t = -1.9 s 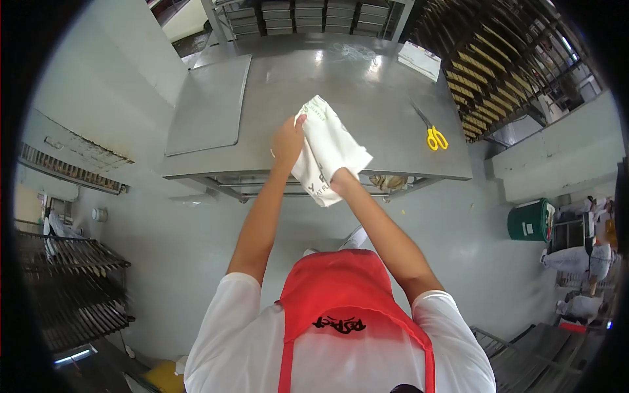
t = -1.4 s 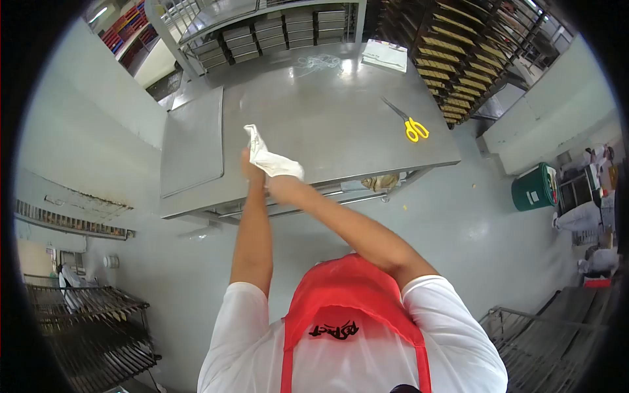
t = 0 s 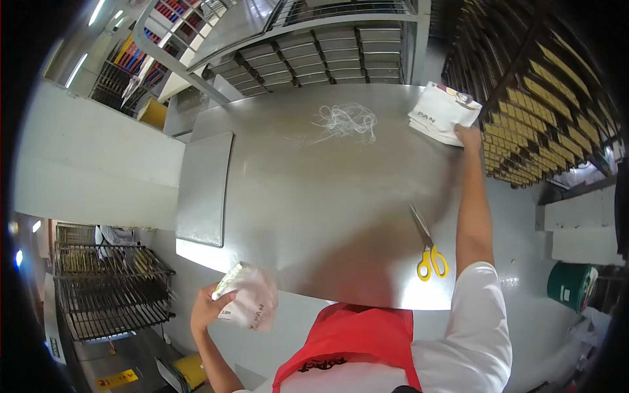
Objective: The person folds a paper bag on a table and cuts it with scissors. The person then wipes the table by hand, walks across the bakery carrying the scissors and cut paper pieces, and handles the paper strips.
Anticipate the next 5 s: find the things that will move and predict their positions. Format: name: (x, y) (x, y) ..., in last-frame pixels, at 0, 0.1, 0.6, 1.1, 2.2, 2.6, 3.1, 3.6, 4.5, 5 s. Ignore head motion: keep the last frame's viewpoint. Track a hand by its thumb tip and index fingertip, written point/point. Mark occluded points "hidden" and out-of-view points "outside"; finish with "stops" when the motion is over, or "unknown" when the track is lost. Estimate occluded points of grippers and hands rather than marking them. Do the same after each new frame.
folded white flour sack with green print: (248, 297) (251, 297) (237, 294) (207, 317) (311, 255) (315, 255) stops
stack of folded white flour sacks: (443, 113) (445, 112) (351, 187) (294, 264) (322, 258) hidden hidden hidden hidden hidden
tangle of white string: (347, 122) (347, 122) (347, 122) (347, 122) (347, 122) (347, 122) (346, 120) (300, 138) (311, 136) (357, 129)
left hand: (234, 295)/(232, 290) (234, 294)/(232, 291) (216, 302)/(215, 296) (188, 321)/(192, 313) (294, 227)/(291, 222) (288, 240)/(284, 231) (297, 247)/(282, 230) stops
right hand: (456, 127)/(463, 130) (458, 120)/(460, 120) (384, 177)/(382, 151) (333, 263)/(345, 242) (323, 290)/(337, 273) (350, 282)/(358, 256) (339, 128)/(369, 119) (295, 145)/(292, 143) (316, 148)/(314, 145) (357, 134)/(358, 127)

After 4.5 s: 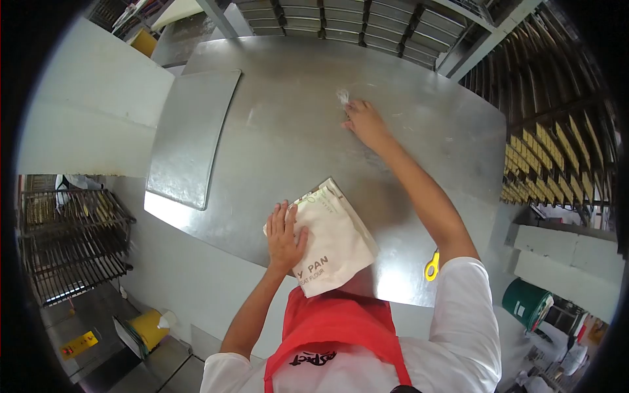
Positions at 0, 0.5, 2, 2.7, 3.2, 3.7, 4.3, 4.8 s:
tangle of white string: (344, 98) (400, 108) (427, 202) outside outside outside (515, 385) outside
left hand: (305, 229)/(294, 207) (307, 230)/(297, 209) (309, 237)/(299, 217) outside outside outside (516, 383)/(515, 382) outside
right hand: (350, 115)/(347, 111) (401, 114)/(403, 107) (429, 196)/(430, 189) outside outside outside outside outside

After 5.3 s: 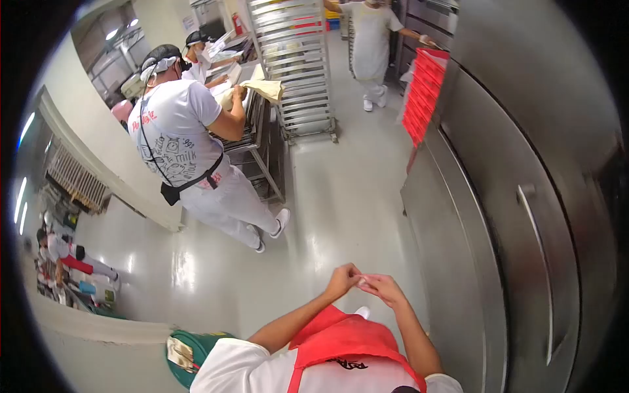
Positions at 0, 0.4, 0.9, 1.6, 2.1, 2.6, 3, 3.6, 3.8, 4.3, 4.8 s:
tangle of white string: (361, 282) (357, 175) (391, 117) (390, 80) hidden hidden hidden hidden hidden hidden hidden
left hand: (360, 277)/(357, 276) (355, 171)/(354, 168) (357, 121)/(355, 122) (344, 101)/(343, 103) (357, 71)/(357, 72) (343, 63)/(342, 66) (329, 47)/(329, 49) (309, 49)/(309, 50) (306, 46)/(307, 49) (291, 39)/(291, 41) (288, 40)/(288, 42)
right hand: (367, 277)/(361, 279) (359, 172)/(355, 175) (394, 117)/(392, 116) (390, 76)/(389, 78) (395, 80)/(395, 82) (388, 72)/(388, 74) (362, 58)/(362, 60) (350, 52)/(351, 53) (340, 43)/(340, 44) (329, 39)/(330, 40) (322, 37)/(323, 37)

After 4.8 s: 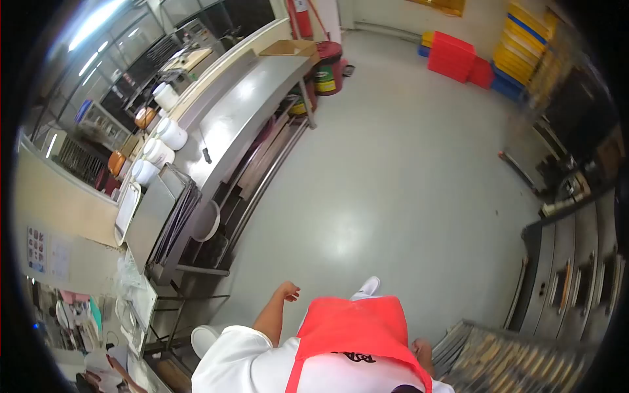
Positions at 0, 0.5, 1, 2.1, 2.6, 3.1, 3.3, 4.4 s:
tangle of white string: hidden (419, 173) hidden (346, 39) (344, 46) hidden hidden hidden
round dark red bin lid: (328, 50) (328, 50) (328, 50) (328, 50) (321, 51) (319, 47) (319, 44) (317, 42)
left hand: (300, 288)/(298, 291) (308, 211)/(308, 216) (322, 106)/(322, 109) (311, 57)/(313, 60) (360, 51)/(365, 51) (357, 46)/(363, 48) (361, 48)/(368, 50) (379, 56)/(383, 60)
right hand: (412, 341)/(411, 346) (416, 170)/(413, 171) (407, 159)/(407, 162) (346, 38)/(347, 40) (340, 46)/(340, 48) (341, 47)/(341, 47) (340, 45)/(341, 46) (350, 50)/(352, 49)

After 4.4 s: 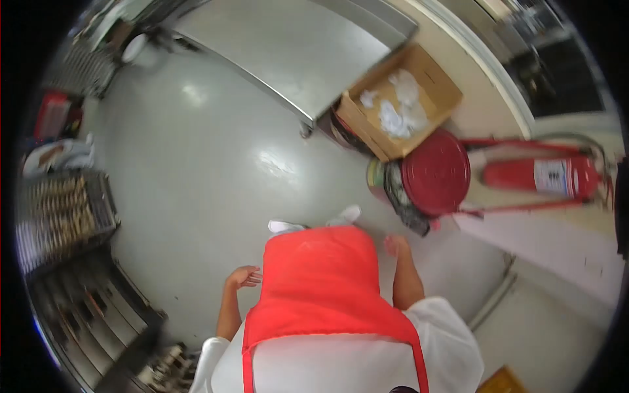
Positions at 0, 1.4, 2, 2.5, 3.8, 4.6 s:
round dark red bin lid: (436, 172) (437, 164) (431, 174) (420, 181) hidden hidden
left hand: (257, 267)/(260, 270) (276, 311)/(279, 314) (288, 291)/(290, 293) (270, 297)/(274, 297) (142, 221)/(147, 222) (81, 149)/(83, 152)
right hand: (387, 234)/(387, 238) (406, 186)/(409, 183) (395, 198)/(397, 194) (366, 202)/(364, 200) (112, 115)/(116, 118) (120, 102)/(122, 105)

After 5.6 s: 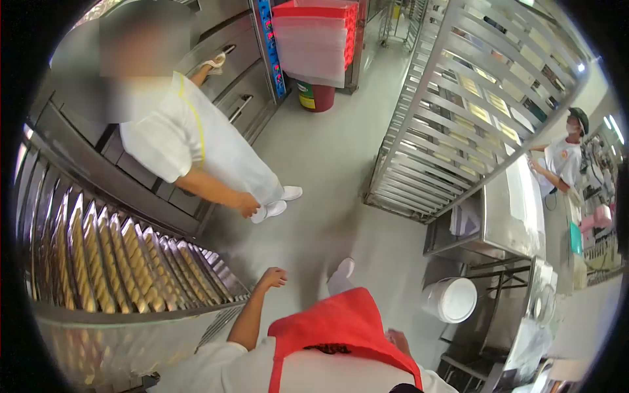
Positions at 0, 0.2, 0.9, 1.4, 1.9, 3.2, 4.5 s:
left hand: (284, 272)/(284, 276) (283, 266)/(283, 272) (294, 154)/(294, 158) (332, 91)/(329, 93) (359, 69)/(357, 71) (393, 44)/(393, 45) (428, 27)/(427, 28)
right hand: (389, 328)/(385, 331) (395, 254)/(394, 261) (366, 114)/(364, 118) (377, 121)/(377, 126) (401, 81)/(399, 84) (431, 55)/(431, 57) (446, 40)/(445, 41)

